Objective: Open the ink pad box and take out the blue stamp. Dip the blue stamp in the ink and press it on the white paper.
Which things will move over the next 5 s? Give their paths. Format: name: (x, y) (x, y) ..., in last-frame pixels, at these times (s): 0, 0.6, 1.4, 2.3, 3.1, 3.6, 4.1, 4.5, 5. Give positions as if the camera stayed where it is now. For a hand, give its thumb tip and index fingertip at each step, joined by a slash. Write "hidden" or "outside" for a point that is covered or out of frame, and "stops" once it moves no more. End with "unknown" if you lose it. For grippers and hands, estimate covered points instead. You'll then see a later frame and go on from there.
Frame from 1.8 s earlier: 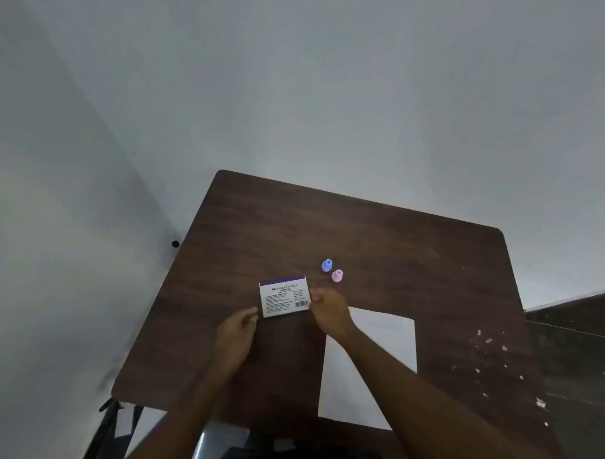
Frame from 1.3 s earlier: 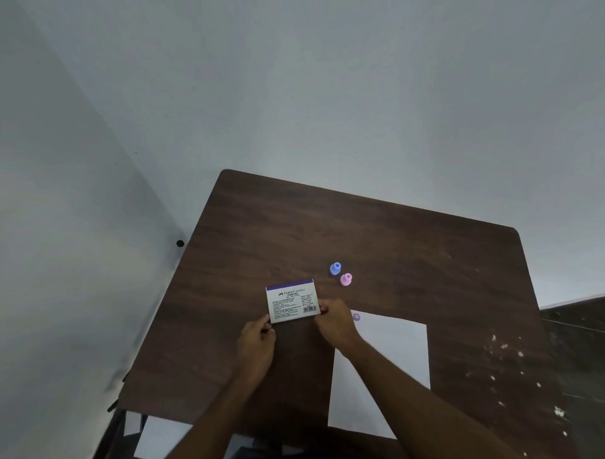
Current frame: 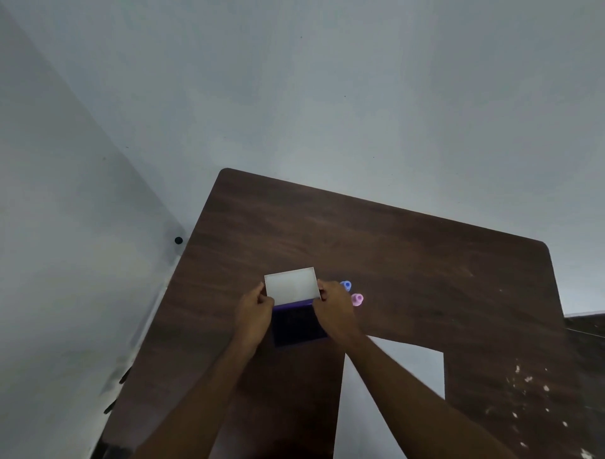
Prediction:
blue stamp: (346, 286) (345, 286) (322, 296) (324, 297) (321, 297) (314, 304) (317, 310) (313, 321) (312, 323)
round blue stamp cap: hidden hidden (313, 297) (267, 309) (256, 319) stops
left hand: (267, 298)/(263, 280) (287, 289)/(293, 281) (315, 297)/(317, 291) (272, 318)/(267, 299) (277, 321)/(266, 301) (314, 317)/(304, 295) (293, 343)/(272, 299) (312, 349)/(299, 301) (308, 353)/(298, 309)
right hand: (317, 295)/(313, 288) (344, 282)/(349, 284) (323, 298)/(322, 296) (328, 299)/(318, 301) (323, 299)/(311, 298) (317, 304)/(298, 297) (313, 309)/(317, 312) (309, 323)/(315, 318) (306, 329)/(319, 317)

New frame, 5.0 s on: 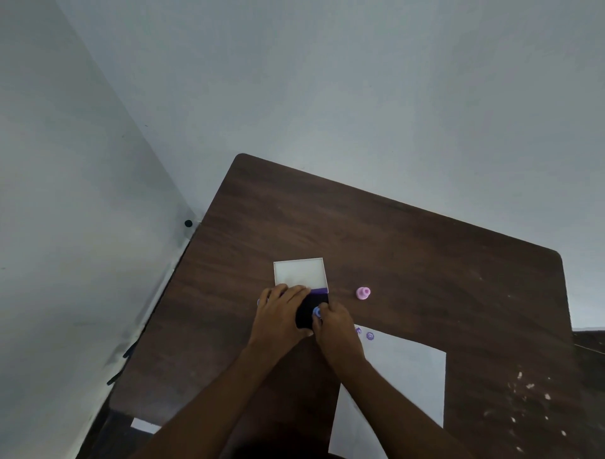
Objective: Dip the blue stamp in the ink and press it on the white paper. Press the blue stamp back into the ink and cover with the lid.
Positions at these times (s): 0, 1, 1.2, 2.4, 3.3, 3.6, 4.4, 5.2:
blue stamp: (318, 312) (391, 341) (382, 342) (386, 343) (391, 346) (390, 339) (324, 306) (307, 304)
left hand: (312, 341)/(305, 297) (367, 350)/(368, 326) (369, 345)/(359, 318) (368, 352)/(361, 326) (371, 351)/(360, 326) (362, 337)/(350, 321) (267, 310)/(266, 302) (267, 312)/(259, 293)
right hand: (311, 318)/(324, 307) (383, 340)/(390, 345) (372, 345)/(381, 346) (375, 343)/(386, 346) (377, 347)/(391, 348) (378, 340)/(391, 341) (318, 311)/(325, 307) (303, 310)/(311, 303)

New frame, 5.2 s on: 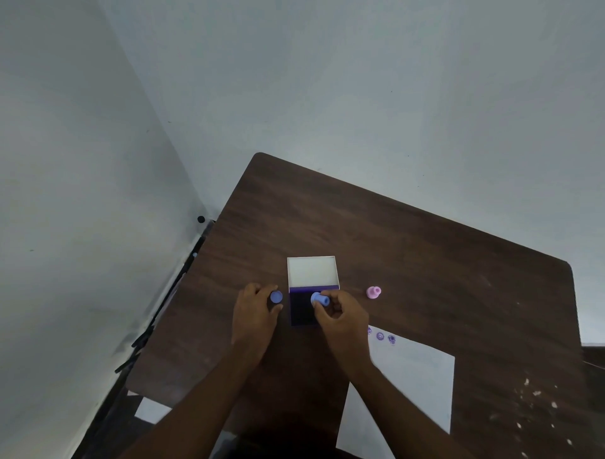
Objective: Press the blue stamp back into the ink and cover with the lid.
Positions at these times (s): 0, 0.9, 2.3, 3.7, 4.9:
blue stamp: (320, 299) (320, 296) (307, 291) (305, 294) (360, 283)
round blue stamp cap: (276, 296) (278, 284) (297, 289) (297, 292) hidden
left hand: (280, 306)/(272, 287) (281, 285)/(281, 275) (298, 297)/(300, 279) (297, 303)/(299, 282) (345, 303)/(343, 287)
right hand: (316, 305)/(324, 299) (316, 301)/(323, 295) (306, 296)/(310, 283) (304, 298)/(306, 287) (361, 281)/(361, 285)

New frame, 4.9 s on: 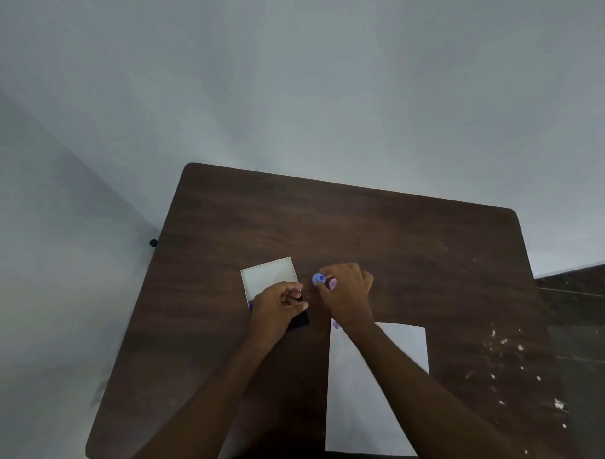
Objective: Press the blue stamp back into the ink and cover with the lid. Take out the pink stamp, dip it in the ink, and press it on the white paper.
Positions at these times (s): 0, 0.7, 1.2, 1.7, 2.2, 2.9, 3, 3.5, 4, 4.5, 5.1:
pink stamp: (332, 283) (332, 283) (335, 284) (338, 279) (300, 282) (252, 306) (251, 306) (255, 304) (259, 296) (265, 290) (266, 289)
round pink stamp cap: hidden hidden hidden hidden hidden (249, 303) (247, 303) (249, 301) (238, 304) (233, 318) (238, 316)
left hand: (306, 305)/(301, 288) (309, 298)/(303, 281) (305, 300)/(299, 283) (303, 300)/(298, 286) (279, 288)/(277, 274) (250, 311)/(248, 298) (251, 313)/(247, 297) (252, 312)/(247, 296) (237, 313)/(234, 297) (233, 322)/(230, 311) (238, 314)/(233, 301)
right hand: (318, 277)/(320, 281) (323, 280)/(329, 269) (330, 285)/(332, 277) (336, 276)/(337, 280) (299, 281)/(303, 271) (252, 308)/(255, 294) (252, 307)/(255, 291) (258, 304)/(257, 294) (271, 295)/(263, 285) (275, 290)/(261, 283) (276, 291)/(262, 283)

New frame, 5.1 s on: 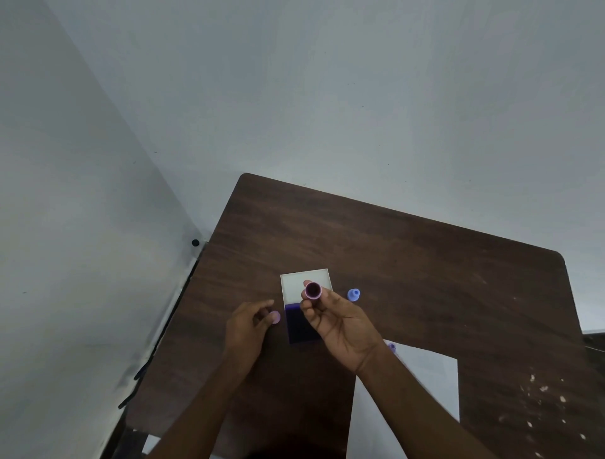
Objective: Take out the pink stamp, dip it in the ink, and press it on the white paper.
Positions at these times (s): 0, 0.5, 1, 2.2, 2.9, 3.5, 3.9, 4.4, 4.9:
pink stamp: (313, 291) (311, 293) (312, 293) (321, 322) (328, 323) (385, 338) (415, 353) (410, 354) (407, 353)
left hand: (276, 314)/(273, 302) (312, 306)/(299, 283) (305, 308)/(296, 287) (311, 348)/(302, 304) (319, 345)/(309, 296) (356, 355)/(350, 333) (391, 363)/(380, 332) (386, 360)/(383, 336) (385, 360)/(379, 334)
right hand: (321, 294)/(307, 286) (319, 294)/(305, 286) (322, 295)/(313, 288) (317, 324)/(322, 319) (329, 320)/(326, 320) (384, 336)/(382, 337) (415, 348)/(412, 354) (408, 349)/(408, 357) (406, 349)/(405, 354)

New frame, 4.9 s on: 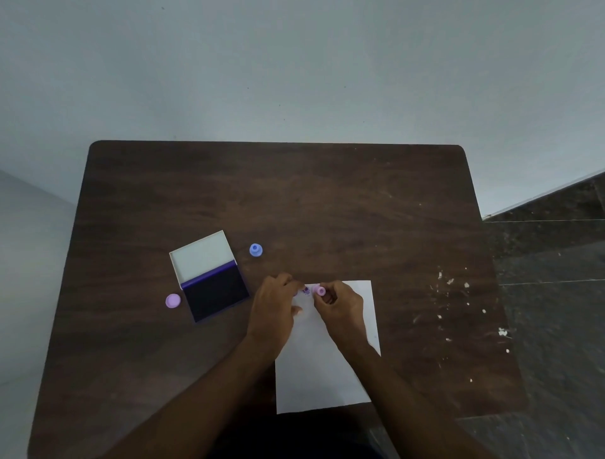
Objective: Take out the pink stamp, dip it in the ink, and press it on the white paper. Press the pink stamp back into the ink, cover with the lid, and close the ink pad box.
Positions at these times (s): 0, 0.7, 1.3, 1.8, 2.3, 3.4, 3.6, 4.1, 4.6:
pink stamp: (320, 291) (319, 289) (341, 288) (310, 276) (233, 276) (184, 287) (185, 291) (183, 296) (201, 288)
left hand: (302, 303)/(294, 279) (303, 304)/(295, 281) (304, 304)/(300, 281) (271, 291)/(264, 283) (158, 312)/(158, 306) (171, 308)/(165, 292) (173, 309)/(173, 290) (163, 300)/(165, 288) (169, 314)/(160, 298)
right hand: (318, 288)/(321, 292) (309, 288)/(319, 290) (337, 283)/(338, 293) (306, 272)/(310, 276) (229, 279)/(238, 270) (180, 292)/(189, 275) (181, 296)/(194, 280) (180, 300)/(191, 286) (196, 295)/(203, 284)

